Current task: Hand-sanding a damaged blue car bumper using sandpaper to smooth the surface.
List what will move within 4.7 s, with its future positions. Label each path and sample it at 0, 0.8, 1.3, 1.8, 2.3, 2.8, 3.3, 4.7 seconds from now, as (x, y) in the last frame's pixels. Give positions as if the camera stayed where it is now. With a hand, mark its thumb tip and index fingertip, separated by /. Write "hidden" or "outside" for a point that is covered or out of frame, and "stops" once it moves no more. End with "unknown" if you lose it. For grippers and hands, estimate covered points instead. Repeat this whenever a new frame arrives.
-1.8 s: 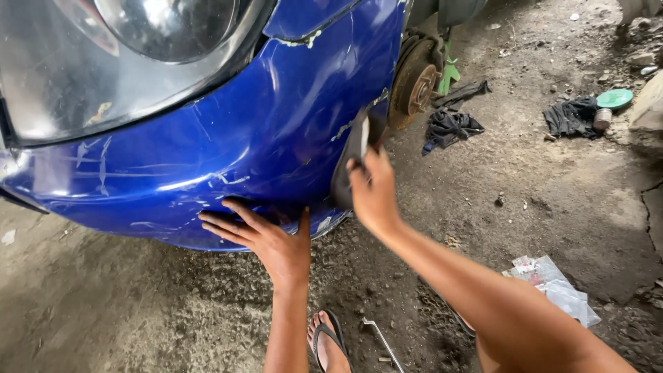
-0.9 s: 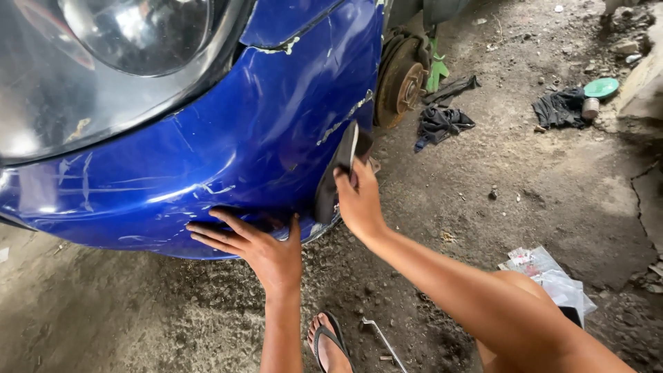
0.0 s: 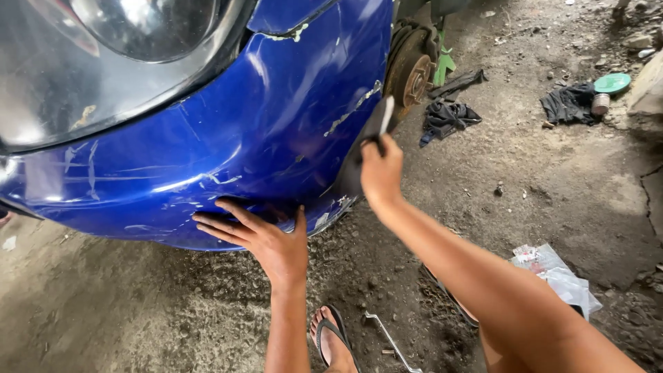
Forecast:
dark sandpaper wrapped around a sanding pad: (371, 140) (368, 146) (375, 132) (365, 145) (338, 165) (355, 150) (367, 136) (337, 176)
right hand: (356, 150)/(348, 148) (357, 154)/(348, 146) (374, 136)/(365, 133) (356, 158)/(350, 159) (333, 179)/(324, 166) (341, 165)/(339, 147) (358, 146)/(356, 134) (323, 194)/(319, 188)

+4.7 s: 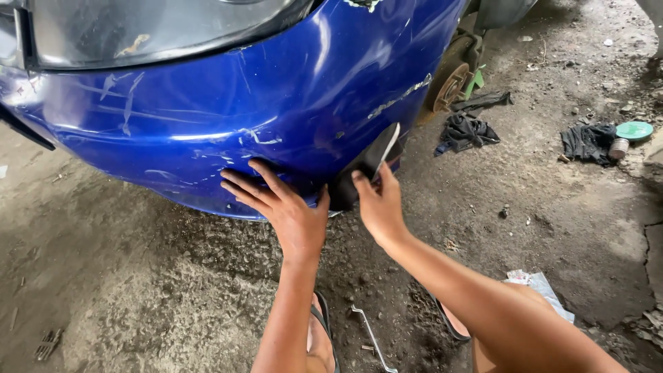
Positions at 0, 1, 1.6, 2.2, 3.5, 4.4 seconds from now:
dark sandpaper wrapped around a sanding pad: (371, 162) (392, 139) (393, 144) (370, 156) (402, 142) (406, 137)
left hand: (326, 184)/(249, 159) (327, 182)/(248, 160) (328, 182)/(248, 161) (327, 183)/(249, 161) (322, 186)/(251, 160) (323, 190)/(237, 172)
right hand: (353, 176)/(350, 170) (378, 148)/(375, 141) (380, 155)/(376, 150) (361, 162)/(358, 156) (384, 148)/(380, 144) (399, 143)/(397, 130)

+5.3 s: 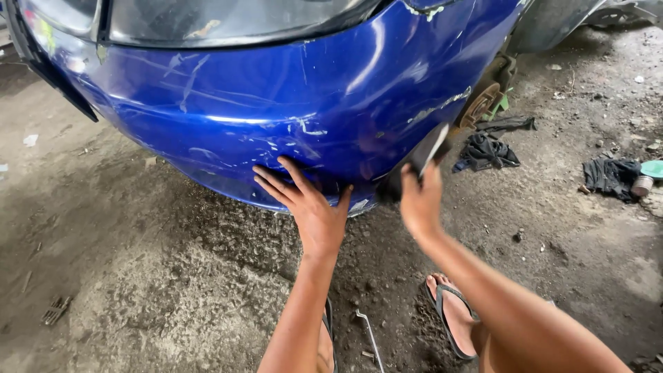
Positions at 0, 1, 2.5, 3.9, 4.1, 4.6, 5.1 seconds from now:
dark sandpaper wrapped around a sanding pad: (421, 157) (392, 146) (378, 201) (372, 215) (368, 216) (377, 217) (393, 191)
right hand: (407, 168)/(407, 159) (379, 159)/(376, 127) (371, 204)/(370, 198) (370, 217)/(373, 205) (368, 216)/(380, 200) (376, 213)/(389, 200) (396, 186)/(400, 177)

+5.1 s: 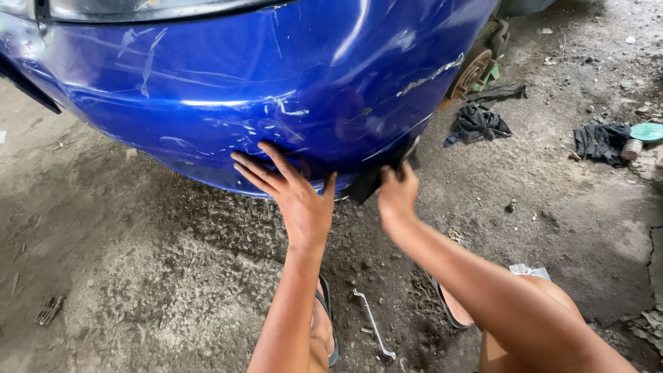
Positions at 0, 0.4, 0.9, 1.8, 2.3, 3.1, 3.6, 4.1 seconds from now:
dark sandpaper wrapped around a sanding pad: (383, 169) (400, 156) (409, 148) (402, 153) (375, 172) (429, 141) (412, 146) (371, 158)
right hand: (387, 164)/(390, 154) (398, 156)/(397, 144) (409, 147)/(409, 132) (394, 161)/(391, 150) (367, 180)/(359, 175) (432, 135)/(431, 142) (398, 151)/(404, 136) (368, 173)/(359, 157)

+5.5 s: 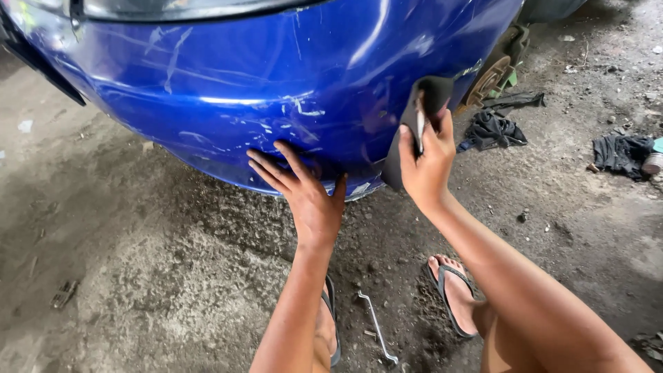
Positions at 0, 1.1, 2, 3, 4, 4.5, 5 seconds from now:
dark sandpaper wrapped around a sanding pad: (420, 122) (355, 179) (325, 167) (361, 154) (417, 142) (344, 170) (354, 160)
left hand: (350, 172)/(276, 143) (318, 249)/(300, 233) (305, 227)/(251, 189) (303, 218)/(251, 176) (325, 214)/(296, 174) (330, 218)/(295, 174) (334, 222)/(298, 176)
right hand: (406, 125)/(411, 107) (387, 164)/(392, 142) (340, 189)/(319, 172) (360, 178)/(350, 162) (403, 150)/(407, 119) (355, 194)/(337, 175) (352, 181)/(341, 159)

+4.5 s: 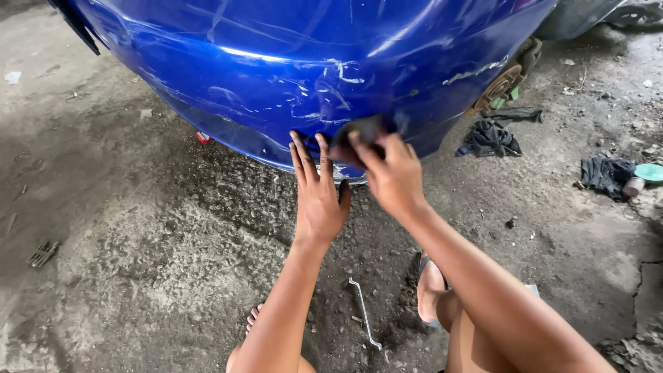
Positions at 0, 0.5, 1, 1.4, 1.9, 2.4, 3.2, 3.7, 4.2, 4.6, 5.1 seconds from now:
dark sandpaper wrapped around a sanding pad: (362, 140) (376, 127) (414, 123) (391, 129) (363, 140) (419, 118) (432, 120) (410, 126) (372, 132) (383, 122) (427, 122)
right hand: (368, 166)/(355, 143) (370, 148)/(365, 125) (396, 133)/(409, 114) (377, 147)/(380, 129) (367, 158)/(356, 136) (404, 123)/(420, 104) (416, 129)/(428, 110) (391, 146)/(398, 135) (369, 154)/(365, 128) (376, 142)/(375, 119) (410, 130)/(425, 112)

